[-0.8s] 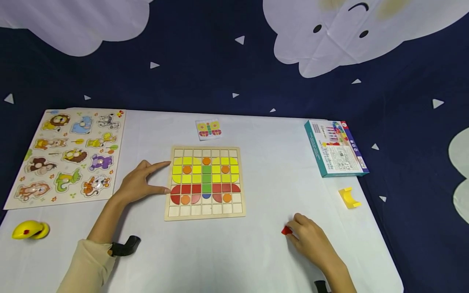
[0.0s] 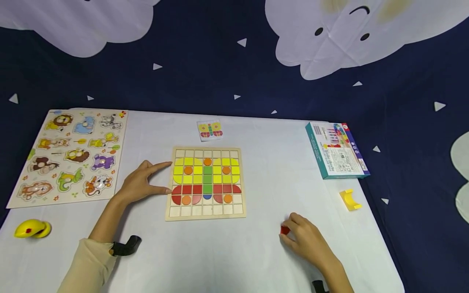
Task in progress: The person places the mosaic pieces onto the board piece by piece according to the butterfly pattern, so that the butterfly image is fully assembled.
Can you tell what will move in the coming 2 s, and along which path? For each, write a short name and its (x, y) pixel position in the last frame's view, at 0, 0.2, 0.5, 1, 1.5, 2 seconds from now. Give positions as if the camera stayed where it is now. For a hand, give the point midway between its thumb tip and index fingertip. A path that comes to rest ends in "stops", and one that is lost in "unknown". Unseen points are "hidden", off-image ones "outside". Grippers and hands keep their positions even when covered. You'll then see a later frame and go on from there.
small red mosaic piece: (284, 230) (278, 224) (260, 212) (242, 201) (237, 198) (236, 198)
right hand: (283, 233) (277, 228) (260, 216) (241, 205) (236, 200) (233, 200)

